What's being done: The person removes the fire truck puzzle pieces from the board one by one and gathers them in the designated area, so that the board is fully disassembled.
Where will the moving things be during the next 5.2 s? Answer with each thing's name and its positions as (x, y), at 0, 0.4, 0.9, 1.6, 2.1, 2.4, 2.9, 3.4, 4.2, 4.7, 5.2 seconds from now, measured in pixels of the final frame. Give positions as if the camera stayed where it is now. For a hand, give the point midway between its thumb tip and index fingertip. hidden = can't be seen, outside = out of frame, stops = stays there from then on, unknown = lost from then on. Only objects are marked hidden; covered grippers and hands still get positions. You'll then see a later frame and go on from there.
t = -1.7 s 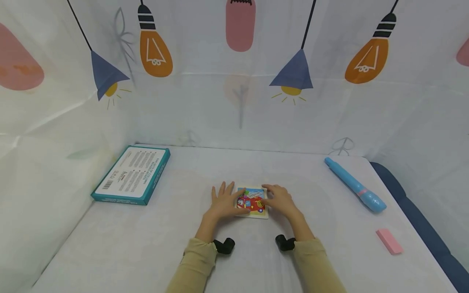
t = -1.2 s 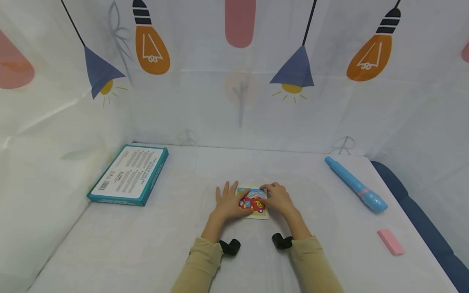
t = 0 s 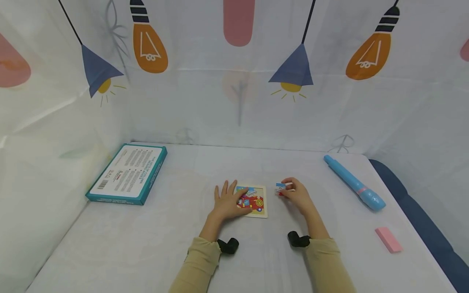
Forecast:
blue sky puzzle piece with ladder and red tab: (281, 187) (287, 188) (300, 189) (313, 190) (321, 192) (324, 193) stops
right hand: (283, 188) (292, 189) (306, 189) (319, 192) (327, 194) (332, 196) (334, 196) (315, 188) (285, 186) (274, 186) (264, 189)

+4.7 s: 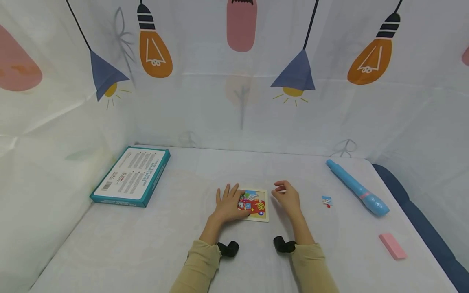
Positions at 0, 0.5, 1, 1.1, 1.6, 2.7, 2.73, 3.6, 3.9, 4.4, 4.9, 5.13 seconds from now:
blue sky puzzle piece with green tab: (252, 195) (252, 195) (252, 195) (252, 195) (252, 195) (251, 194) (251, 194) (255, 191) (263, 190) (276, 189) (287, 191) (292, 192)
right hand: (276, 190) (266, 192) (259, 193) (258, 193) (255, 196) (253, 196) (253, 196) (257, 191) (267, 191) (282, 192) (293, 193) (298, 193)

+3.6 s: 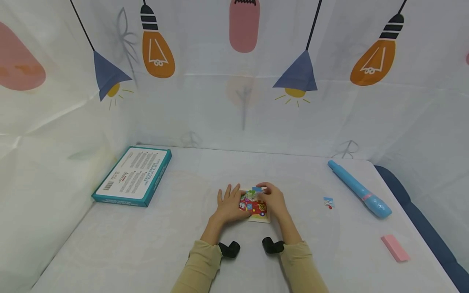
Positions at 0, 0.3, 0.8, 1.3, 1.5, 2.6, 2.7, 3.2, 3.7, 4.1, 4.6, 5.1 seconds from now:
blue sky puzzle piece with green tab: (256, 191) (265, 191) (277, 190) (288, 192) (293, 193) (316, 198) (317, 198) stops
right hand: (259, 192) (268, 192) (283, 192) (295, 194) (300, 194) (324, 200) (325, 201) (328, 202) (328, 201) (318, 194) (296, 191) (280, 190)

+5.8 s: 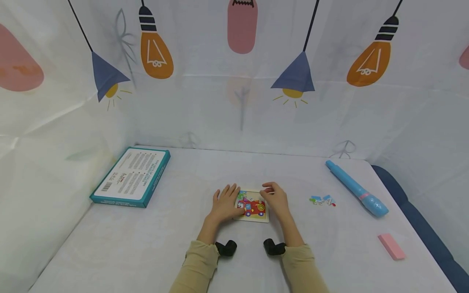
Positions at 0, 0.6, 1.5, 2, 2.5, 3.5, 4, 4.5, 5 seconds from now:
green tree puzzle piece: (242, 195) (242, 195) (242, 193) (263, 188) (278, 189) (295, 194) (302, 196) (305, 197) (306, 198)
right hand: (263, 191) (250, 199) (246, 194) (266, 188) (283, 189) (301, 195) (310, 198) (314, 199) (314, 197)

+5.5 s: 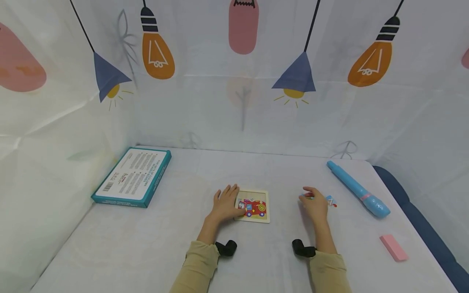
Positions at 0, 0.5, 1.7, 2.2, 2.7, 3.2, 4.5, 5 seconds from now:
red puzzle piece with yellow hose reel: (262, 207) (262, 207) (262, 207) (262, 207) (261, 206) (260, 205) (292, 199) (302, 200)
right hand: (306, 194) (295, 193) (267, 203) (264, 208) (264, 209) (266, 206) (298, 199) (307, 200)

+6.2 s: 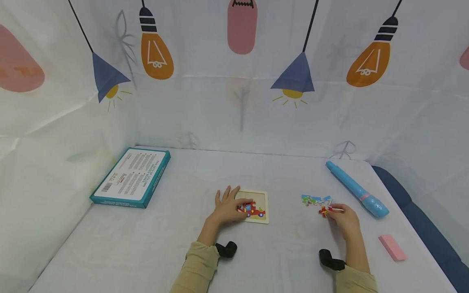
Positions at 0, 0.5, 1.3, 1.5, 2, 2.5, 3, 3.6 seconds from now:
right hand: (334, 212) (340, 214) (335, 208) (329, 206) (308, 201) (287, 198) (268, 199) (251, 206)

